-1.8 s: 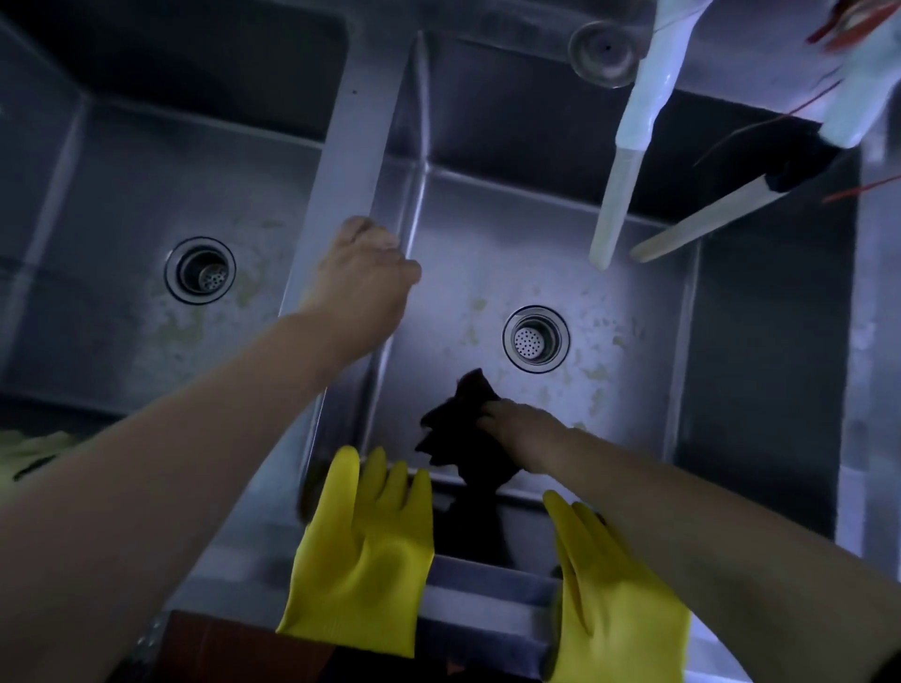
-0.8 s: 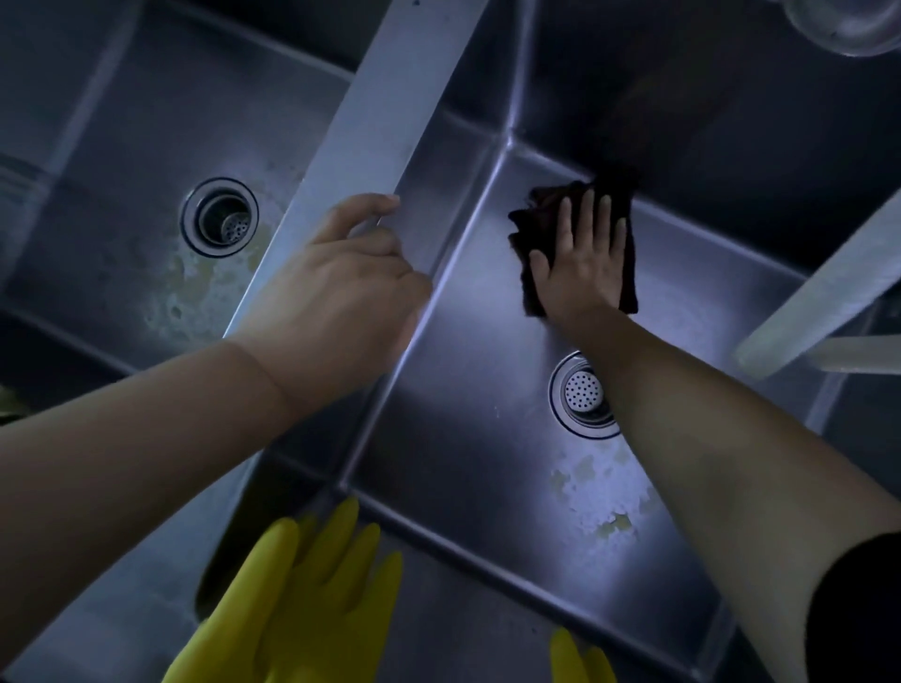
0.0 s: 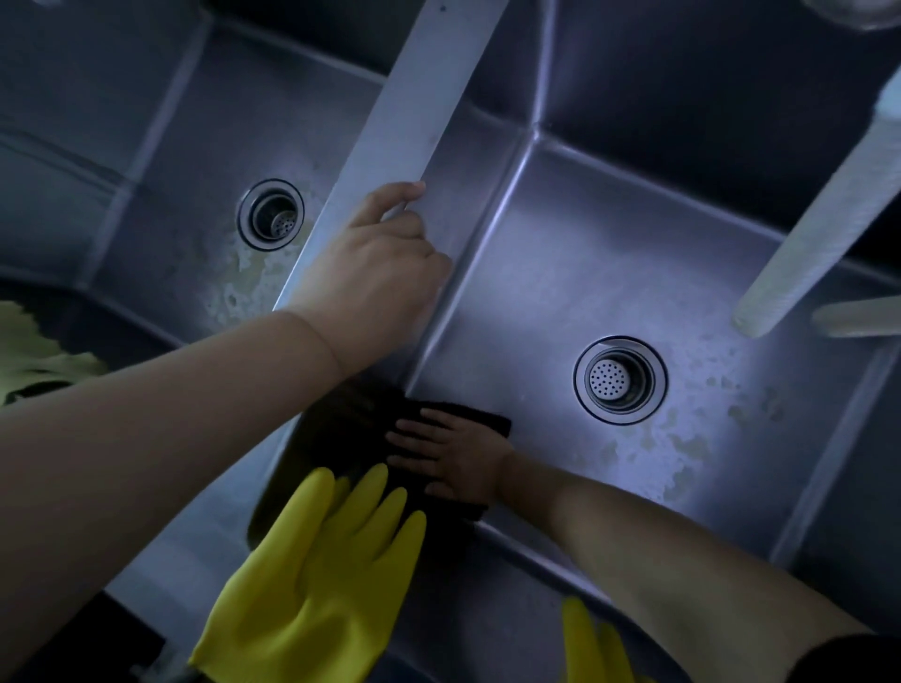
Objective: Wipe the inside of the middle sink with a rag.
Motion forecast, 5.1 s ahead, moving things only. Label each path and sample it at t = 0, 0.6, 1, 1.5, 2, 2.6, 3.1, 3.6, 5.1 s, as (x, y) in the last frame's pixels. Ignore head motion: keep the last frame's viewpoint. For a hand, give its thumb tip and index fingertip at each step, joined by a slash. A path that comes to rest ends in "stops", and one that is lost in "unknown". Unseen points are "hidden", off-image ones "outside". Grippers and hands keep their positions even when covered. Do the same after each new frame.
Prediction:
dark brown rag: (445, 453) (542, 208) (606, 240) (789, 412) (662, 324) (576, 447) (698, 356) (519, 323) (500, 470)
left hand: (414, 268)/(412, 291) (407, 253)/(417, 282) (405, 257)/(414, 283) (402, 273)/(407, 294) (397, 276)/(406, 298) (388, 284)/(404, 297) (392, 275)/(405, 292) (406, 277)/(409, 295) (496, 366)/(489, 348)
right hand: (428, 483)/(403, 450) (501, 221)/(522, 164) (572, 248)/(605, 195) (739, 402)/(795, 383) (623, 311)/(672, 279) (547, 479)/(549, 421) (656, 342)/(705, 312) (482, 357)/(495, 306) (477, 479)/(462, 472)

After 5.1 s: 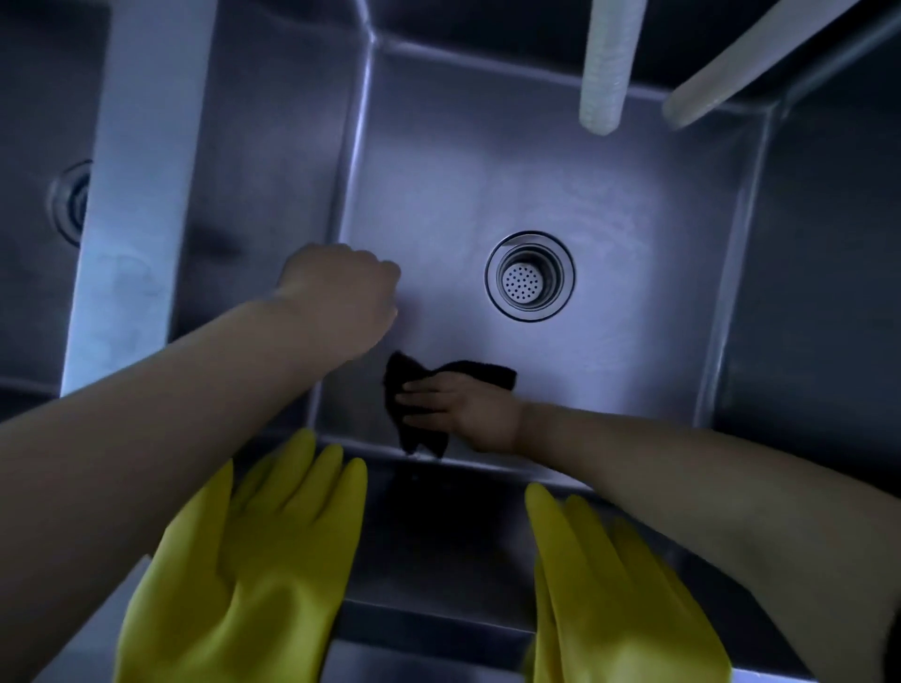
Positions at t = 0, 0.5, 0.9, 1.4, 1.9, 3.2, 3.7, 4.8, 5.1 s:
dark brown rag: (438, 397) (490, 404) (528, 409) (573, 415) (612, 341) (711, 213) (683, 388) (757, 347) (755, 439)
left hand: (393, 284)/(383, 270) (408, 291)/(384, 279) (459, 291)/(449, 269) (462, 332)/(458, 325) (456, 345)/(470, 282) (451, 333)/(445, 329) (446, 315)/(437, 287) (439, 331)/(439, 298) unknown

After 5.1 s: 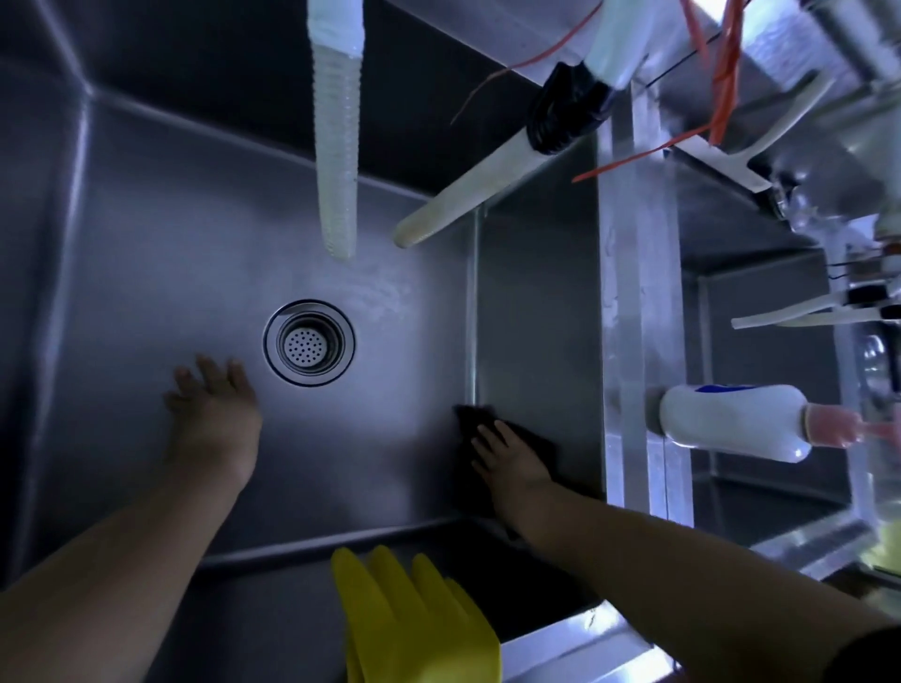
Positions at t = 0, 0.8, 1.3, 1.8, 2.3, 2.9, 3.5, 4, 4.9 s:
dark brown rag: (500, 451) (433, 293) (245, 231) (421, 252) (391, 215) (162, 152) (332, 223) (433, 332) (160, 322)
right hand: (487, 487)/(469, 448) (387, 288)/(418, 258) (201, 266)/(201, 208) (384, 257)/(401, 219) (346, 175)/(392, 183) (89, 161)/(120, 108) (305, 247)/(306, 200) (391, 326)/(422, 301) (118, 397)/(88, 344)

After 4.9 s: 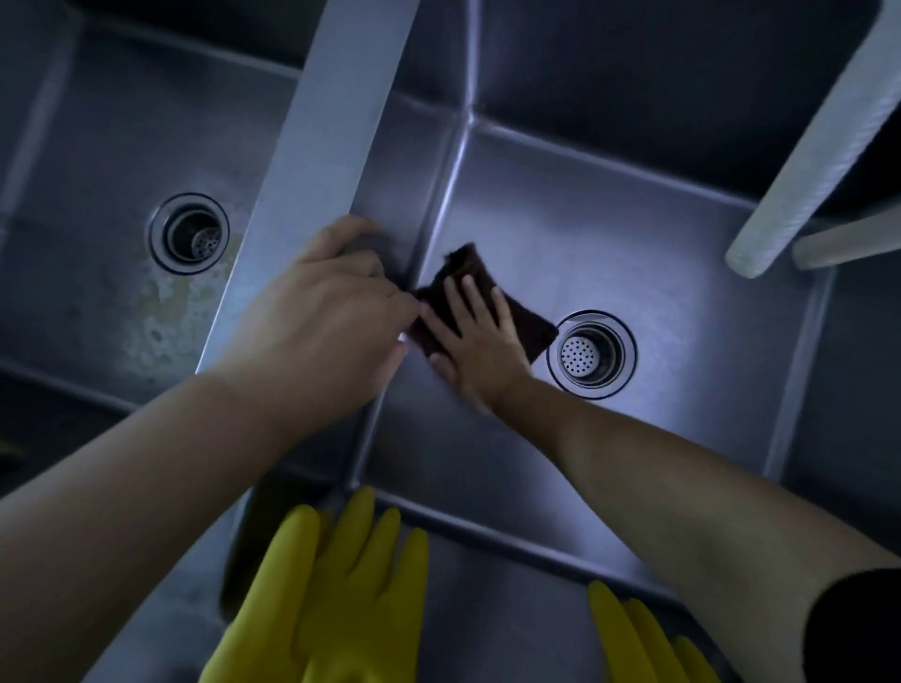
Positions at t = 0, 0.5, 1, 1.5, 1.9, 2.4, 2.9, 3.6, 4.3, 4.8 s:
dark brown rag: (477, 313) (523, 346) (474, 284) (471, 476) (530, 392) (529, 467) (625, 398) (698, 367) (659, 242) (673, 439)
left hand: (390, 330)/(380, 329) (381, 317)/(367, 326) (380, 313)/(367, 324) (399, 332)/(371, 322) (404, 347)/(364, 330) (410, 359)/(369, 330) (423, 369)/(384, 337) (487, 430)/(523, 371) (501, 439)/(521, 363) (503, 451)/(522, 366)
right hand: (439, 367)/(428, 320) (514, 393)/(490, 348) (433, 335)/(432, 280) (470, 521)/(434, 490) (526, 432)/(492, 395) (522, 521)/(489, 481) (590, 429)/(574, 380) (643, 383)/(654, 331) (610, 271)/(619, 224) (617, 484)/(617, 428)

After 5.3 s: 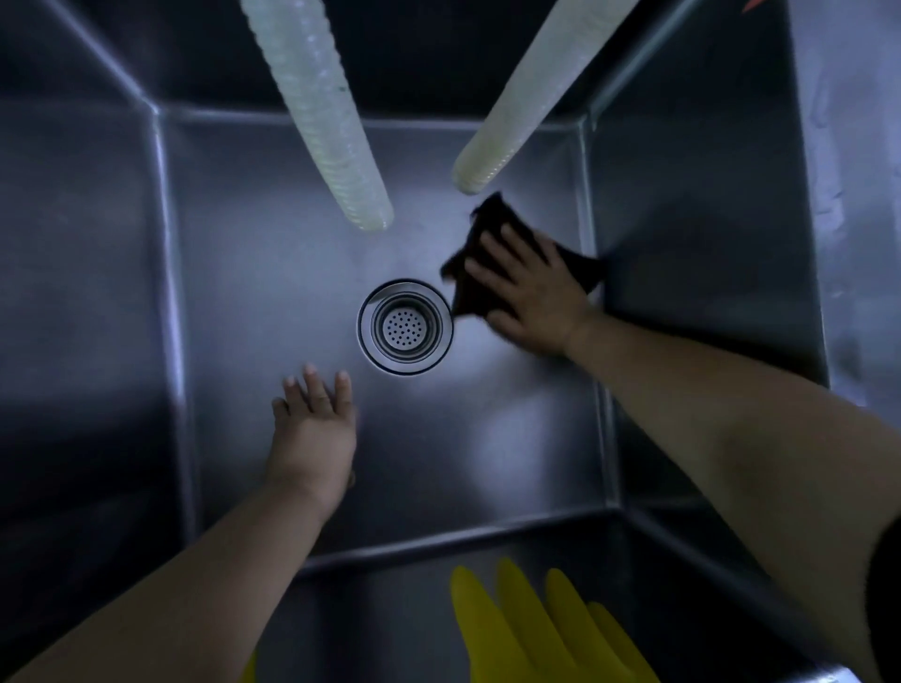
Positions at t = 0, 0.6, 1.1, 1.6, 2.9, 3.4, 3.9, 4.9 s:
dark brown rag: (512, 265) (527, 378) (540, 310) (553, 236) (449, 335) (446, 332) (445, 341) (477, 382)
right hand: (489, 311)/(470, 257) (474, 367)/(516, 340) unknown

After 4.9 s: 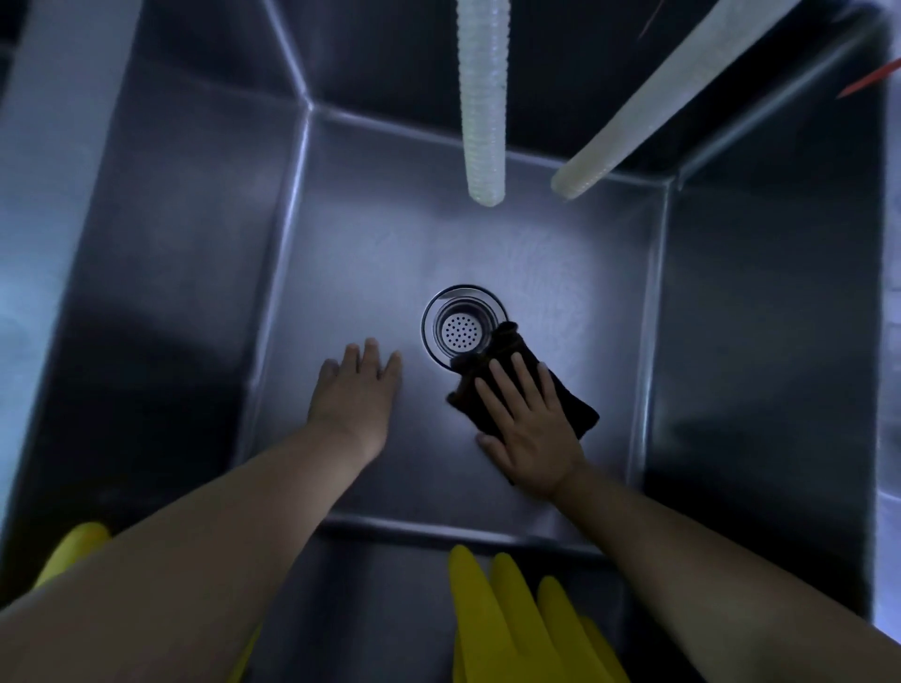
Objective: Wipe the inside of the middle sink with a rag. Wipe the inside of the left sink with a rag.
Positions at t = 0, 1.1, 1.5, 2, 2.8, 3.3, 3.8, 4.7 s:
dark brown rag: (520, 394) (359, 368) (350, 430) (341, 242) (455, 442) (458, 393) outside hidden
left hand: (375, 410)/(390, 341) (183, 391)/(204, 357) (169, 380)/(162, 399) (177, 381)/(142, 403) (174, 367)/(141, 404) (147, 428)/(101, 449) outside unknown
right hand: (481, 429)/(481, 376) (346, 420)/(316, 388) (349, 477)/(314, 460) (298, 275)/(289, 228) (463, 484)/(410, 452) (472, 404)/(451, 336) unknown

